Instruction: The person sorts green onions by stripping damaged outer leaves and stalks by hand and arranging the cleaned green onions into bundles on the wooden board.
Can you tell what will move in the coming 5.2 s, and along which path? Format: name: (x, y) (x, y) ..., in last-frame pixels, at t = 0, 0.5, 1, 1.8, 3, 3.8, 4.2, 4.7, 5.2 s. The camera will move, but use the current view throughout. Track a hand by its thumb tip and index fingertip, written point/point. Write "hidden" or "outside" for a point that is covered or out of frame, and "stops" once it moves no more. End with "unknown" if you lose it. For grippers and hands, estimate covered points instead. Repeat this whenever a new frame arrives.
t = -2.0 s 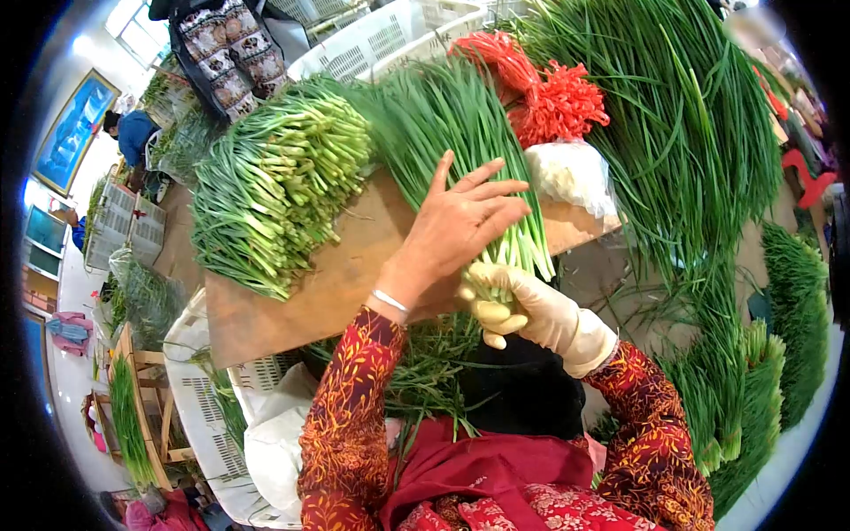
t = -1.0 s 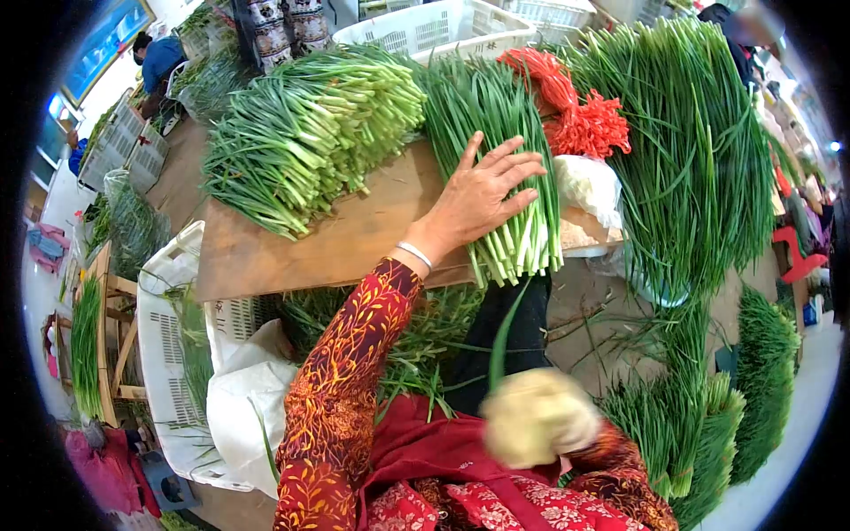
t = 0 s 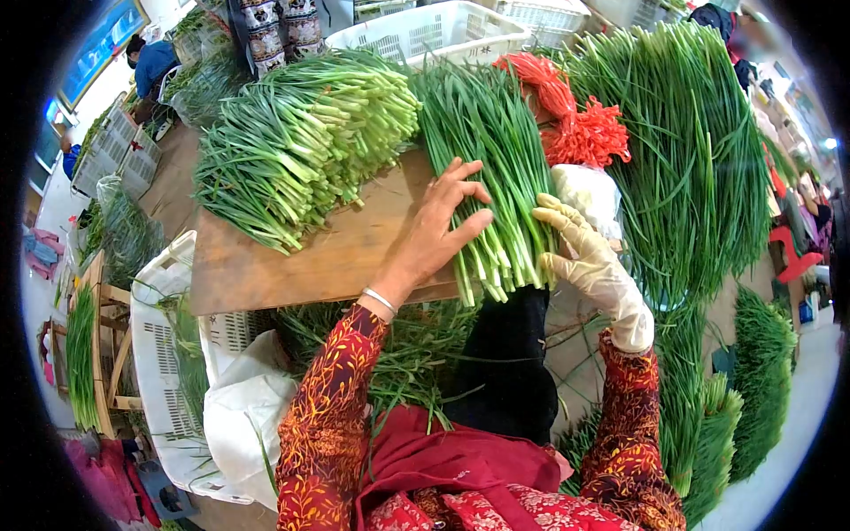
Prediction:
bundle of cleaned green onions: (491, 175) (494, 173) (489, 171) (463, 181) stops
fan-shaped bunch of green onions: hidden hidden hidden hidden (247, 335) (213, 330) (211, 318) (207, 268) (182, 295)
left hand: (481, 217)/(483, 199) (461, 200)/(452, 160) (464, 189)/(463, 148) (471, 213)/(477, 178) (233, 390)/(258, 397) (249, 344)/(244, 319) (238, 332)/(232, 309) (222, 289)/(239, 283) (205, 288)/(214, 282)
right hand: (542, 265)/(537, 213) (518, 327)/(532, 319) (502, 290)/(505, 272) (431, 435)/(436, 417) (290, 341)/(300, 345) (269, 352)/(280, 350) (282, 337)/(296, 333) (255, 285)/(266, 297) (272, 257)/(275, 245)

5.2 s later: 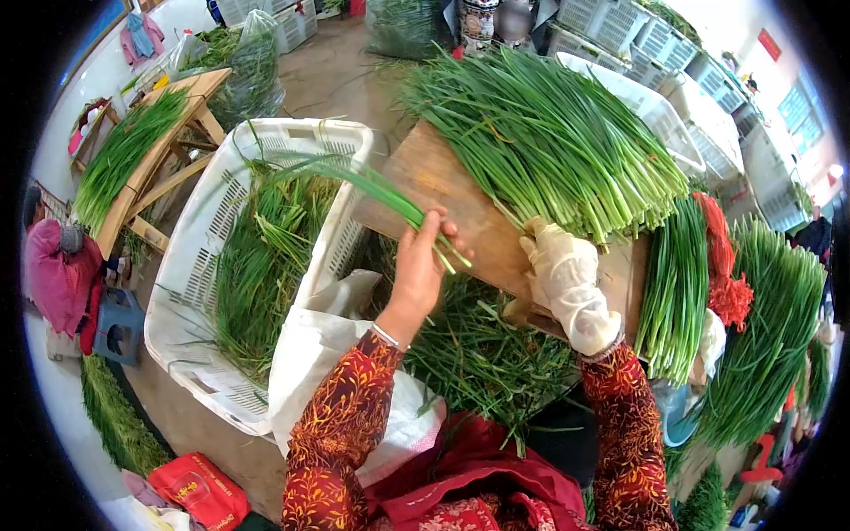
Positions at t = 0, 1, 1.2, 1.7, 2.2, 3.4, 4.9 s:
fan-shaped bunch of green onions: (388, 196) (428, 199) (429, 199) (428, 202) (398, 192) (344, 185) (393, 219)
left hand: (434, 214)/(446, 216) (455, 221)/(462, 227) (461, 228)/(467, 229) (456, 237)/(461, 240) (422, 217)/(435, 217) (406, 210)/(414, 206) (451, 237)/(463, 234)
right hand: (528, 241)/(533, 232) (545, 233)/(554, 217) (500, 253)/(505, 248) (478, 265)/(478, 258) (491, 266)/(485, 262) (462, 263)/(478, 250) (512, 256)/(522, 253)

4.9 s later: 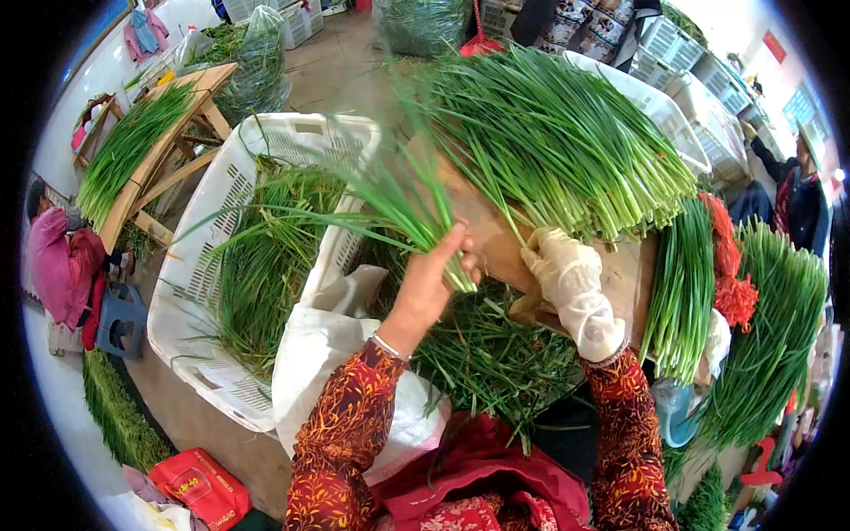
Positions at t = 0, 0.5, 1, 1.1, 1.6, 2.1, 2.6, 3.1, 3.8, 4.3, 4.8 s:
fan-shaped bunch of green onions: (405, 212) (427, 205) (376, 196) (409, 205) (413, 195) (391, 180) (436, 203) (366, 182) (416, 198) (417, 200) (291, 184)
left hand: (464, 232)/(476, 229) (463, 231)/(483, 226) (449, 224)/(457, 216) (473, 236)/(479, 230) (469, 227)/(476, 226) (456, 224)/(462, 223) (481, 250)/(487, 240) (422, 212)/(429, 207) (468, 234)/(473, 230) (472, 240)/(473, 235) (402, 199)/(418, 181)
right hand: (523, 252)/(534, 249) (495, 257)/(482, 255) (543, 230)/(555, 219) (545, 234)/(558, 222) (545, 235)/(555, 223) (528, 257)/(524, 254) (497, 247)/(495, 233) (486, 244)/(499, 237) (512, 247)/(491, 265) (508, 242)/(507, 238) (538, 269)/(543, 249)

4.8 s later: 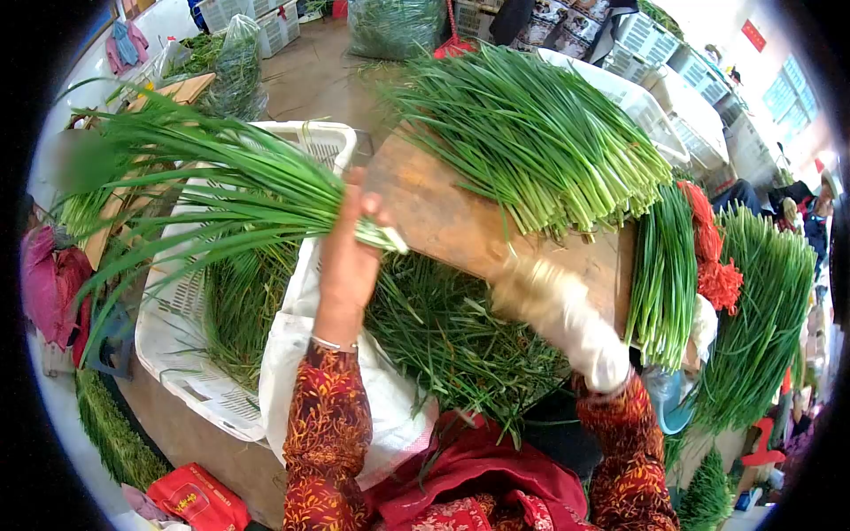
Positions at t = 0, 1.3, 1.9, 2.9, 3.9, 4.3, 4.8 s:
fan-shaped bunch of green onions: (266, 192) (356, 189) (391, 206) (345, 209) (391, 219) (388, 226) (320, 249)
left hand: (371, 201)/(388, 183) (432, 220)/(439, 217) (459, 234)/(469, 231) (399, 218)/(409, 204) (477, 272)/(473, 262) (458, 287)/(461, 272) (417, 260)/(419, 244)
right hand: (511, 262)/(515, 243) (596, 188)/(605, 185) (489, 255)/(489, 253) (488, 278)/(504, 265) (496, 308)/(500, 295) (492, 295)/(487, 291) (515, 271)/(527, 263)

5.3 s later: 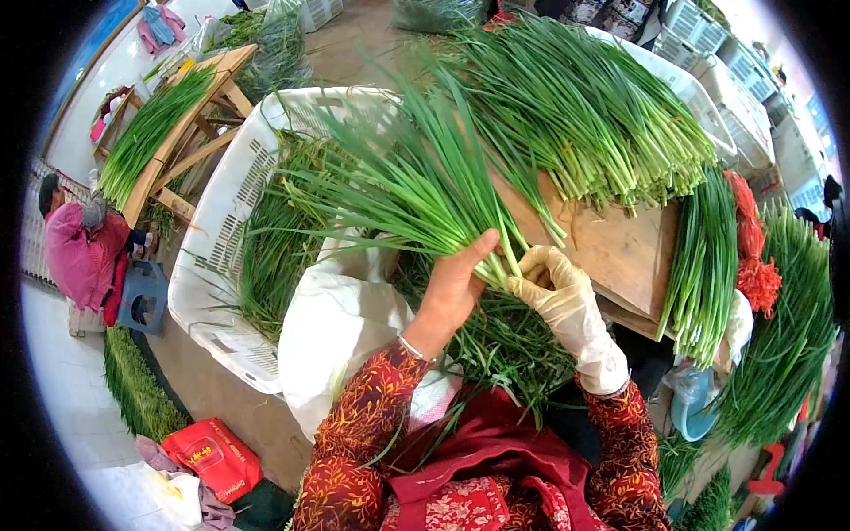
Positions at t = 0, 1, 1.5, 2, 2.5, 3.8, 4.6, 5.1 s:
fan-shaped bunch of green onions: (425, 196) (416, 198) (403, 197) (312, 194) (407, 207) (425, 203) (394, 185) (421, 187)
left hand: (492, 235)/(488, 224) (486, 243)/(489, 230) (474, 233)/(486, 227) (393, 202)/(400, 178) (491, 249)/(488, 238) (507, 250)/(505, 237) (473, 217)/(473, 190) (513, 226)/(513, 211)
right hand: (515, 283)/(524, 274) (507, 247)/(512, 241) (532, 253)/(538, 246) (533, 267)/(553, 260) (509, 281)/(518, 276) (523, 270)/(530, 261) (624, 176)/(635, 175) (558, 243)/(566, 228)

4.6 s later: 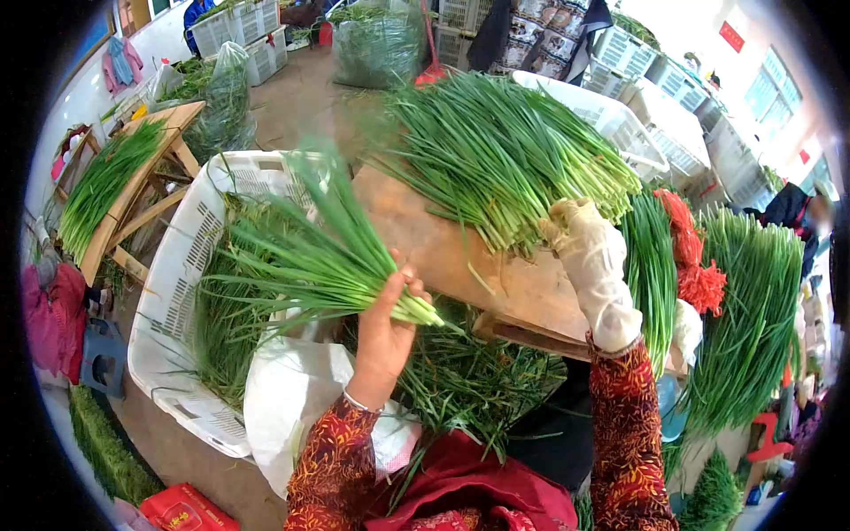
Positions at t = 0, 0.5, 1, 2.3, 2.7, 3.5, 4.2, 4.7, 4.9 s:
fan-shaped bunch of green onions: (332, 259) (356, 259) (368, 269) (367, 256) (372, 263) (384, 265) (368, 263) (275, 267) (316, 263)
left hand: (404, 284)/(404, 258) (442, 288)/(442, 273) (426, 297)/(432, 290) (434, 292)/(441, 282) (444, 299)/(443, 287) (444, 311)/(455, 299) (433, 305)/(433, 294) (338, 267)/(339, 255) (381, 281)/(391, 270)
right hand: (545, 225)/(556, 221) (486, 298)/(491, 284) (456, 342)/(461, 319) (536, 242)/(544, 241) (520, 253)/(529, 240) (463, 337)/(465, 336) (445, 304)/(456, 289) (479, 381)/(472, 360) (541, 230)/(549, 214)

